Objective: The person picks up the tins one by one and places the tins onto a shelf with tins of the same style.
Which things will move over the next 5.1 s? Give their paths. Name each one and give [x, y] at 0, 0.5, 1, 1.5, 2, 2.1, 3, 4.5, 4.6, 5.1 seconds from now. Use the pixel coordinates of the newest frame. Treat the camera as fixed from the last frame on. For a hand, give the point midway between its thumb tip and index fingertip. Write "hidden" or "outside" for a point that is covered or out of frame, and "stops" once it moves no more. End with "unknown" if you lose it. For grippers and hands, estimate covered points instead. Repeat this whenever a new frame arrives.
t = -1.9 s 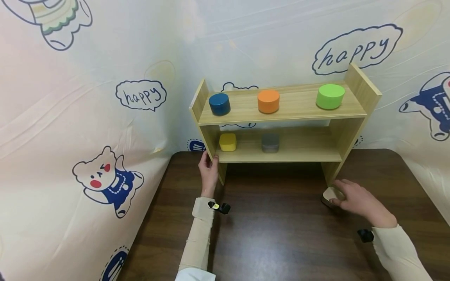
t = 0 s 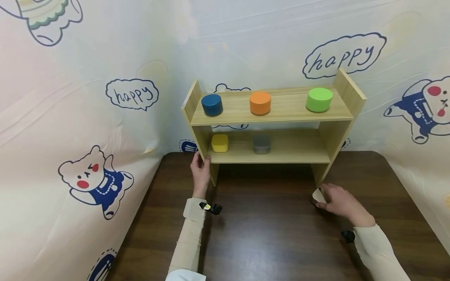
square champagne-gold tin: [319, 197] [319, 197] [320, 199] [320, 199] [320, 197] [319, 198] [317, 194] [315, 190] [315, 189] [313, 183]
right hand: [312, 197] [313, 197] [313, 198] [313, 198] [313, 197] [312, 197] [309, 195] [306, 189] [305, 188] [305, 182]

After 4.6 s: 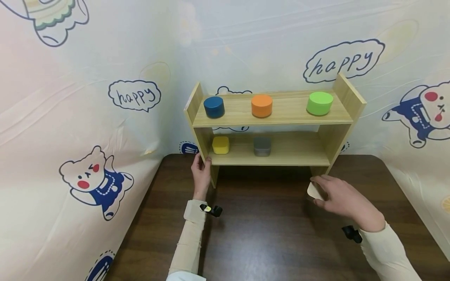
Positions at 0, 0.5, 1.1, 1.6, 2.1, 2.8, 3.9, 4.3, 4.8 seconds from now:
square champagne-gold tin: [315, 192] [313, 186] [311, 181] [307, 176] [306, 170] [306, 162] [305, 153] [305, 149] [304, 148]
right hand: [306, 191] [305, 185] [303, 181] [299, 175] [298, 169] [301, 161] [300, 152] stops

